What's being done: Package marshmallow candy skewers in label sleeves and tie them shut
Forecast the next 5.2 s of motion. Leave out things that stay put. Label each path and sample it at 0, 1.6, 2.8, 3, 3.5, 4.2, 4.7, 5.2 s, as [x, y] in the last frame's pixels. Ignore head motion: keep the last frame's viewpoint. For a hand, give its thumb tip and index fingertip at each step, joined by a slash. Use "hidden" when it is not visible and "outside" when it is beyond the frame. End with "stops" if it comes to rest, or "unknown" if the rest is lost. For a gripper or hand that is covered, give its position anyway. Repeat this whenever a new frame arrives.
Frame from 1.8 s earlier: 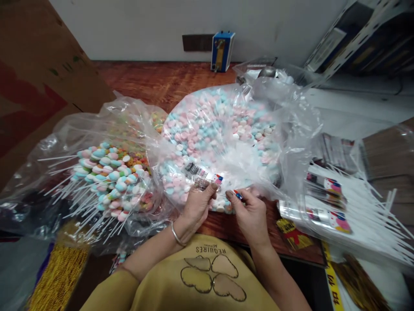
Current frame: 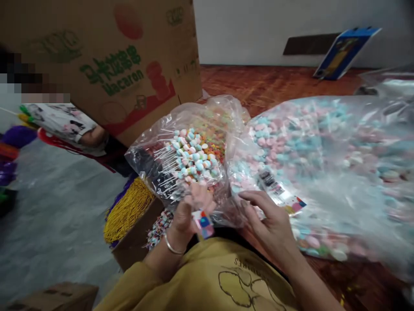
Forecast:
printed clear label sleeve: [202, 218] [233, 176] [281, 180] [287, 182] [295, 184] [297, 188] [307, 184] [308, 187]
marshmallow candy skewer: hidden [268, 199] [290, 214] [293, 217] [296, 209] [302, 214] [306, 211] [307, 214]
left hand: [194, 198]/[195, 203] [232, 165]/[222, 171] [301, 182]/[290, 179] [306, 183]/[300, 180] [308, 180]/[303, 177] [317, 178]/[307, 188] [345, 200]/[325, 212] [331, 175]/[319, 181]
right hand: [247, 203]/[240, 198] [319, 256]/[304, 238] [305, 256]/[298, 243] [310, 251]/[291, 254] [312, 251]/[295, 246] [317, 251]/[301, 251] [312, 244]/[305, 250] [318, 251]/[308, 250]

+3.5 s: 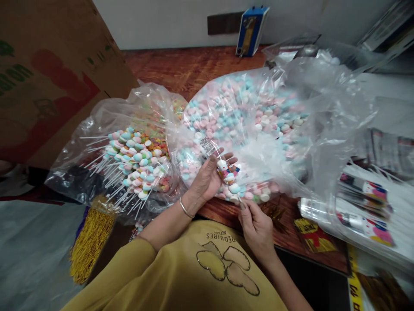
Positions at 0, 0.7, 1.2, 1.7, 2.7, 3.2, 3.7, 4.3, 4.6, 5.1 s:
printed clear label sleeve: [217, 158] [218, 161] [222, 156] [224, 158] [233, 161] [230, 160] [230, 161] [236, 156] [231, 160] [232, 162]
marshmallow candy skewer: [229, 177] [232, 180] [234, 176] [234, 178] [239, 178] [238, 179] [236, 173] stops
left hand: [221, 153]/[224, 150] [226, 149]/[226, 159] [243, 160]/[239, 173] [232, 143]/[232, 150] [243, 157]/[245, 165] [238, 151]/[241, 155] [244, 154]/[239, 154] [241, 155]/[248, 164] [239, 148]/[239, 150] [236, 150]/[244, 158]
right hand: [241, 205]/[233, 206] [242, 205]/[236, 209] [239, 200]/[238, 207] [243, 204]/[240, 206] [246, 198]/[242, 200] [245, 200]/[240, 204] [244, 196]/[242, 191] [249, 195]/[243, 202] [249, 198]/[244, 200] [246, 195]/[239, 204]

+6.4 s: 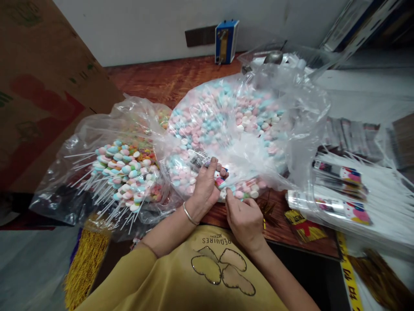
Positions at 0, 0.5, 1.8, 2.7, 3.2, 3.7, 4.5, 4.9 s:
printed clear label sleeve: [213, 166] [215, 163] [211, 170] [220, 159] [220, 159] [225, 166] [226, 171] [223, 167]
marshmallow candy skewer: [218, 175] [221, 175] [216, 180] [222, 163] [221, 163] [227, 169] stops
left hand: [220, 154]/[215, 166] [224, 161]/[227, 165] [221, 160]/[212, 170] [225, 185]/[222, 176] [220, 182]/[221, 178] [227, 191]/[229, 191] [234, 194]/[225, 196] [231, 190]/[227, 189]
right hand: [229, 199]/[224, 190] [231, 194]/[223, 200] [225, 201]/[222, 207] [232, 192]/[232, 201] [231, 191]/[226, 199] [234, 192]/[232, 200] [233, 201]/[230, 207] [233, 197]/[230, 203]

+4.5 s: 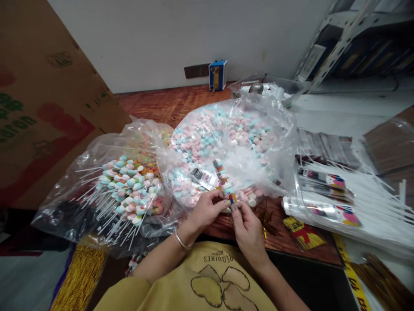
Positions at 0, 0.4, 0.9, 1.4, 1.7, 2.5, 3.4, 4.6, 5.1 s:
printed clear label sleeve: [224, 180] [221, 177] [214, 179] [214, 179] [213, 179] [214, 184] [208, 184] [227, 184] [219, 181]
marshmallow candy skewer: [224, 180] [222, 179] [216, 181] [215, 180] [214, 181] [215, 186] [208, 187] [225, 185] [218, 182]
left hand: [232, 200]/[225, 204] [229, 196]/[226, 197] [227, 195]/[225, 195] [225, 192]/[223, 192] [227, 193]/[224, 195] [228, 205]/[224, 202] [214, 200]/[210, 202] [209, 195]/[212, 203] [207, 189]/[205, 201]

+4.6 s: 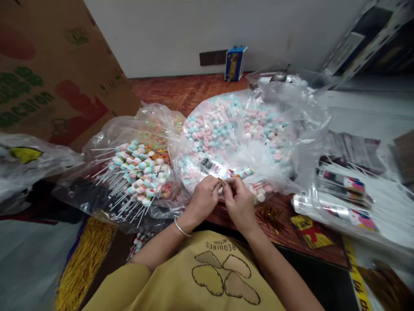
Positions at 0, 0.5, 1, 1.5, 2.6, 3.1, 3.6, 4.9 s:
printed clear label sleeve: [238, 175] [230, 171] [229, 169] [226, 166] [211, 179] [205, 181] [104, 228] hidden
marshmallow candy skewer: [237, 175] [229, 172] [228, 170] [225, 168] [212, 183] [206, 182] [108, 232] hidden
gold twist tie: [222, 182] [217, 182] [217, 181] [217, 181] [214, 189] [171, 218] [123, 251] hidden
empty clear plastic bag: [32, 164] [32, 164] [32, 164] [32, 164] [32, 164] [32, 164] [32, 164] [108, 94]
left hand: [219, 184]/[220, 192] [217, 178]/[214, 190] [214, 181]/[214, 176] [216, 180]/[214, 182] [218, 193]/[221, 198] [201, 197]/[214, 197] [119, 222]/[138, 205] [48, 56]/[63, 62]
right hand: [223, 183]/[223, 185] [219, 188]/[219, 186] [218, 186]/[220, 191] [218, 183]/[220, 187] [217, 195]/[211, 197] [212, 186]/[212, 189] [138, 236]/[135, 243] [161, 109]/[168, 90]

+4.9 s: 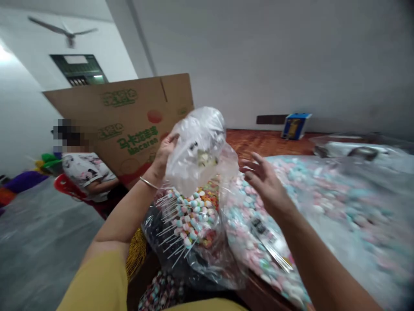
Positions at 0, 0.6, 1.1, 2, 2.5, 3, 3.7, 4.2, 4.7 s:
empty clear plastic bag: [199, 151] [273, 185] [267, 235] [243, 269] [269, 268] [263, 257] stops
large clear bag of loose marshmallows: [317, 220] [317, 220] [317, 220] [317, 220] [317, 220] [317, 215] [305, 220] [299, 218] [298, 207]
left hand: [183, 133]/[185, 133] [231, 141]/[238, 126] [241, 241]/[240, 239] [241, 211]/[243, 213] [259, 220]/[265, 224] [353, 220]/[354, 229] [275, 166]/[286, 158] [285, 199]/[284, 198] [281, 175]/[283, 172]
right hand: [240, 174]/[244, 157] [308, 237]/[292, 229] [272, 243]/[275, 221] outside [273, 237]/[267, 232] [267, 192]/[267, 191] [320, 302]/[310, 299] [318, 201]/[316, 196] [319, 187]/[334, 174]

